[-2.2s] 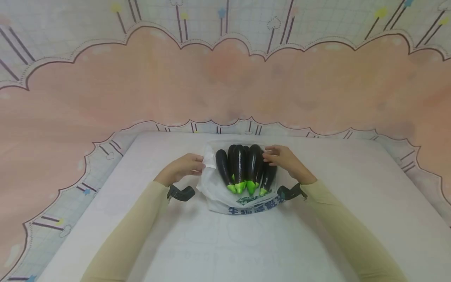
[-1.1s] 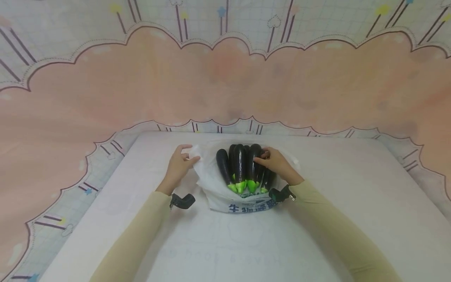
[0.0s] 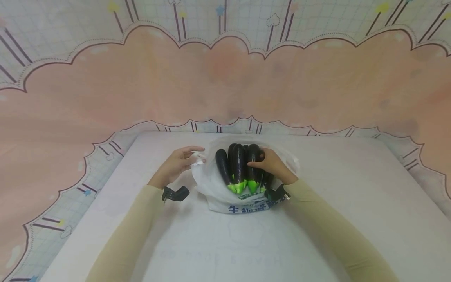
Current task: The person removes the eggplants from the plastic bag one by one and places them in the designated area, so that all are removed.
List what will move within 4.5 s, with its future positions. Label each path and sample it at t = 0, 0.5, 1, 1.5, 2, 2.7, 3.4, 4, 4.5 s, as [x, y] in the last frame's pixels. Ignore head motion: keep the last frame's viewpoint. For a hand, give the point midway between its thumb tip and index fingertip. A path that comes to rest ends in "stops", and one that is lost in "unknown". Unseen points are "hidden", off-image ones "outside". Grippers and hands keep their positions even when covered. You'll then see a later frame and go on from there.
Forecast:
dark eggplant with green cap: [254, 166] [254, 167] [253, 166] [254, 165] [258, 159] [263, 150] [287, 141] [312, 141] [317, 148]
left hand: [196, 155] [193, 159] [185, 158] [193, 154] [188, 145] [188, 149] stops
right hand: [249, 157] [250, 157] [247, 160] [250, 161] [254, 155] [261, 149] [286, 141] [311, 141] [318, 149]

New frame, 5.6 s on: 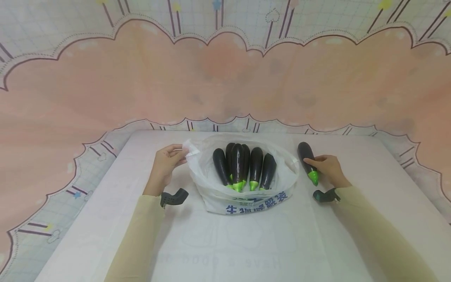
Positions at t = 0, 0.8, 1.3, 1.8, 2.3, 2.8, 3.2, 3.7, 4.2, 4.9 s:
dark eggplant with green cap: [308, 161] [306, 161] [299, 155] stops
right hand: [306, 159] [305, 162] [317, 157] [311, 146] [278, 149] [263, 159] [269, 160] [270, 164] [269, 166] [269, 169]

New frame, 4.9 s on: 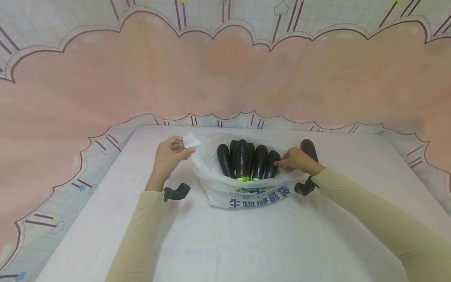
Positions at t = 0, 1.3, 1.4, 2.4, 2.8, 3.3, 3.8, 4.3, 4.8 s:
dark eggplant with lime cap: [272, 167] [273, 165] [272, 164] [278, 153] [292, 143] [314, 138] [331, 138] [334, 148] [328, 155]
right hand: [273, 166] [269, 166] [270, 164] [277, 147] [292, 136] [313, 130] [330, 131] [332, 142] [324, 150]

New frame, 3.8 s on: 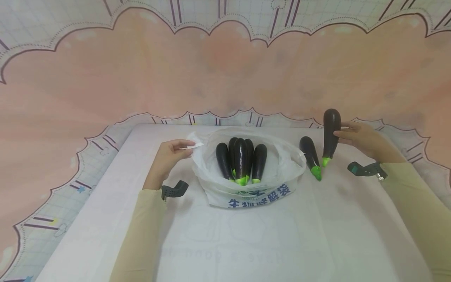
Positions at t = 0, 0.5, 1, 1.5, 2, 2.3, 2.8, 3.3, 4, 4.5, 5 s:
dark eggplant with lime cap: [330, 136] [334, 146] [328, 152] [324, 157] [323, 159] [321, 160] [321, 156] stops
left hand: [188, 148] [189, 148] [190, 150] [194, 157] [193, 159] [189, 151] [189, 148] stops
right hand: [329, 128] [331, 139] [324, 147] [321, 151] [319, 152] [318, 152] [326, 143] [308, 131] [272, 146] [264, 152] [262, 151]

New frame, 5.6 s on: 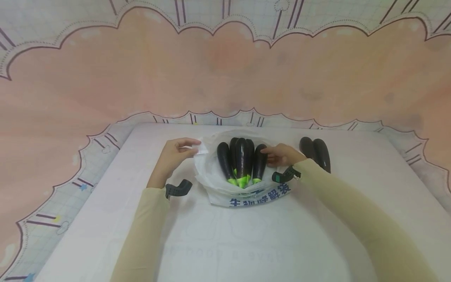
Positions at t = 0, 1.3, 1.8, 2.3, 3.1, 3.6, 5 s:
dark eggplant with lime cap: [259, 162] [261, 161] [258, 160] [259, 154] [271, 147] [282, 142] [327, 147]
left hand: [194, 147] [193, 147] [193, 147] [195, 146] [200, 149] [201, 150] [201, 153]
right hand: [259, 153] [257, 153] [254, 153] [257, 148] [271, 138] [282, 133] [325, 137]

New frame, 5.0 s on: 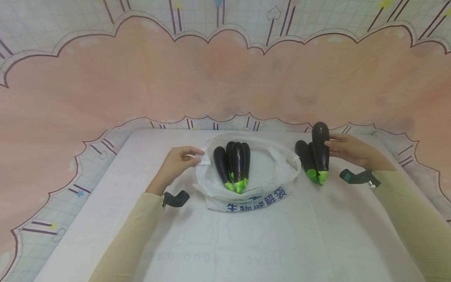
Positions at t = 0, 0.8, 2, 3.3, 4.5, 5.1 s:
dark eggplant with lime cap: [321, 150] [334, 153] [332, 161] stops
right hand: [319, 140] [333, 145] [327, 154] [331, 161] [335, 152] [296, 148]

